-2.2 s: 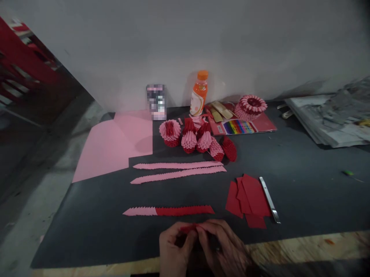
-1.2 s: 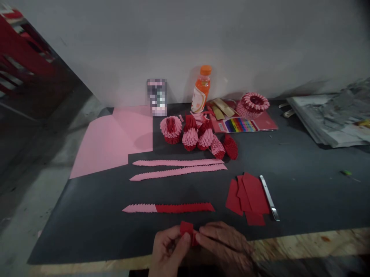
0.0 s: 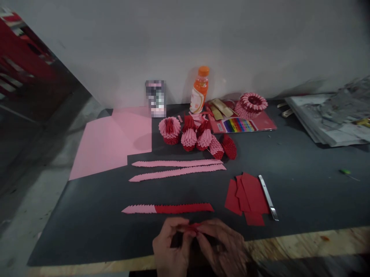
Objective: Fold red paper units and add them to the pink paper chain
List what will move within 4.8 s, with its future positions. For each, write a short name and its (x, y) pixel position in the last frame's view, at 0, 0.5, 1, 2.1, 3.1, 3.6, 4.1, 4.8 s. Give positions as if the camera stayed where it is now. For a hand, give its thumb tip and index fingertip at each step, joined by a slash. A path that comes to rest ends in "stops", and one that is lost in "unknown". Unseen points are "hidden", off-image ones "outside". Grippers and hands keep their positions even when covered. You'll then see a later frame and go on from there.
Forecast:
small red folded paper unit: (190, 229) (191, 224) (193, 223) (191, 227) (192, 223) (193, 231) (197, 233) (199, 229)
left hand: (193, 224)/(191, 229) (189, 219)/(193, 225) (192, 217)/(195, 225) (186, 222)/(192, 231) (191, 220)/(193, 226) (192, 238)/(190, 232) (193, 230)/(191, 226) (193, 229)/(198, 232)

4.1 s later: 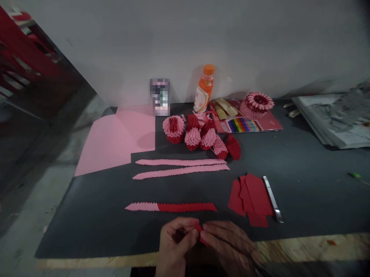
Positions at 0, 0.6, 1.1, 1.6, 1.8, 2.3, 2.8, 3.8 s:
pink and red paper chain: (171, 207) (171, 207) (171, 207) (165, 215) stops
small red folded paper unit: (200, 232) (202, 228) (209, 223) (215, 219) (211, 218) (209, 215) (207, 214) (210, 217)
left hand: (196, 229)/(193, 224) (196, 228)/(201, 231) (201, 216)/(214, 202) (195, 216)/(206, 216) (194, 215)/(204, 215) (197, 212)/(205, 214) (196, 212)/(205, 214) (196, 216)/(206, 213)
right hand: (216, 234)/(220, 253) (200, 228)/(198, 226) (242, 219)/(238, 223) (223, 218)/(212, 220) (222, 216)/(211, 218) (224, 216)/(209, 213) (223, 215)/(209, 211) (214, 215)/(208, 214)

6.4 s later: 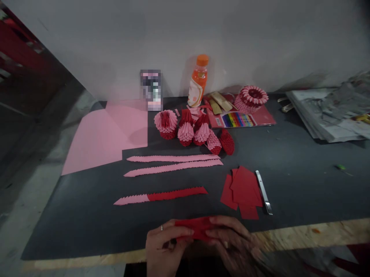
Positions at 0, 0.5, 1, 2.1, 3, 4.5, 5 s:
red paper piece: (194, 229) (195, 220) (198, 218) (197, 216) (196, 223) (193, 216) (190, 214)
left hand: (195, 231)/(197, 235) (190, 216)/(184, 206) (193, 212)/(194, 214) (184, 216)/(190, 227) (180, 234)/(182, 220) (180, 217)/(184, 217) (188, 214)/(190, 225)

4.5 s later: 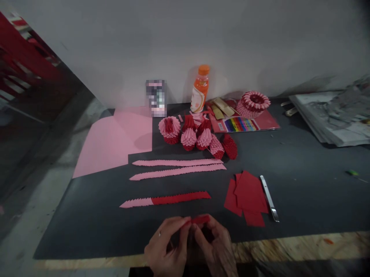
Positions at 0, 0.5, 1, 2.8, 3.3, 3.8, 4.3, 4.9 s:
red paper piece: (197, 221) (193, 218) (198, 234) (198, 246) (199, 241) (192, 222) stops
left hand: (183, 221)/(188, 221) (191, 219)/(194, 230) (201, 231)/(195, 246) (199, 236)/(201, 241) (201, 237)/(200, 241) (194, 220)/(195, 229) (194, 217)/(198, 224) (194, 216)/(200, 228)
right hand: (190, 220)/(188, 229) (188, 220)/(188, 232) (200, 238)/(206, 234) unknown

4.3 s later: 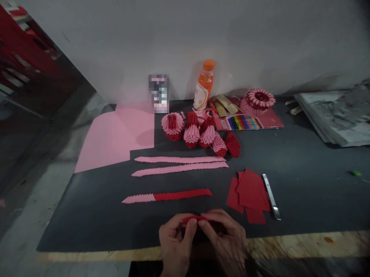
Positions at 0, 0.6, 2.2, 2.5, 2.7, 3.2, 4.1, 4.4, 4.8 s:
red paper piece: (194, 219) (193, 218) (192, 219) (192, 225) (191, 224) (192, 226) (195, 224) (196, 226) (192, 226)
left hand: (196, 213)/(200, 221) (197, 213)/(202, 225) (195, 216)/(197, 225) (198, 229)/(196, 230) (196, 225)/(195, 224) (195, 219)/(195, 224) (194, 222)/(203, 228) (196, 226)/(202, 231) (187, 222)/(193, 228)
right hand: (199, 216)/(199, 219) (212, 236)/(205, 220) (194, 224)/(190, 222) unknown

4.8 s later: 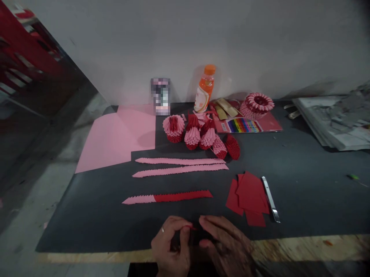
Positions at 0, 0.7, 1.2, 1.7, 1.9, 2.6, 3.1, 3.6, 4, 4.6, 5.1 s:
pink and red paper chain: (168, 198) (168, 198) (168, 198) (168, 198) (168, 198) (168, 198) (168, 198) (167, 197) (160, 204) (158, 204) (157, 203)
red paper piece: (191, 228) (193, 220) (192, 223) (194, 229) (199, 230) (198, 226) (199, 236) (201, 225) (202, 218) (204, 210) (202, 209)
left hand: (187, 223)/(193, 229) (190, 217)/(195, 221) (189, 221)/(195, 226) (199, 236)/(197, 230) (195, 223)/(196, 225) (200, 225)/(200, 231) (190, 230)/(196, 232) (202, 209)/(209, 202) (188, 202)/(202, 205) (189, 210)/(200, 209) (189, 210)/(200, 209)
right hand: (201, 234)/(196, 226) (195, 218)/(194, 220) (198, 226)/(191, 229) (201, 239)/(190, 234) (212, 238)/(200, 234) (198, 222)/(198, 225) (202, 232)/(199, 238) (232, 219)/(224, 223) (226, 217)/(220, 217) (215, 209)/(204, 210) (216, 212)/(202, 209)

